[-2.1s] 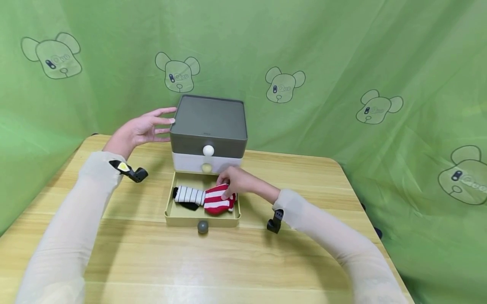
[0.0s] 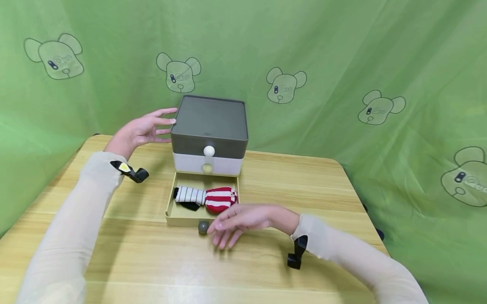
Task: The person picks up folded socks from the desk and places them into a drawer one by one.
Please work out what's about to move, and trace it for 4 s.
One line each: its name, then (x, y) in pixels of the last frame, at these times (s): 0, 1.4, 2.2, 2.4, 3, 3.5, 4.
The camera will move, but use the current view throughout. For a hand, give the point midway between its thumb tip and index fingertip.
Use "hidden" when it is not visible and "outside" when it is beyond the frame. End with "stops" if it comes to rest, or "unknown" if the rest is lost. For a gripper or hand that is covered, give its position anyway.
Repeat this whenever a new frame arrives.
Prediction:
red and white striped folded socks: (221, 199) (221, 196) (220, 181) (220, 181) (220, 178) hidden hidden
yellow drawer with gray knob: (204, 205) (204, 202) (205, 188) (205, 187) (206, 183) stops
right hand: (225, 229) (217, 228) (216, 206) (216, 203) (217, 193) (218, 188) (218, 186)

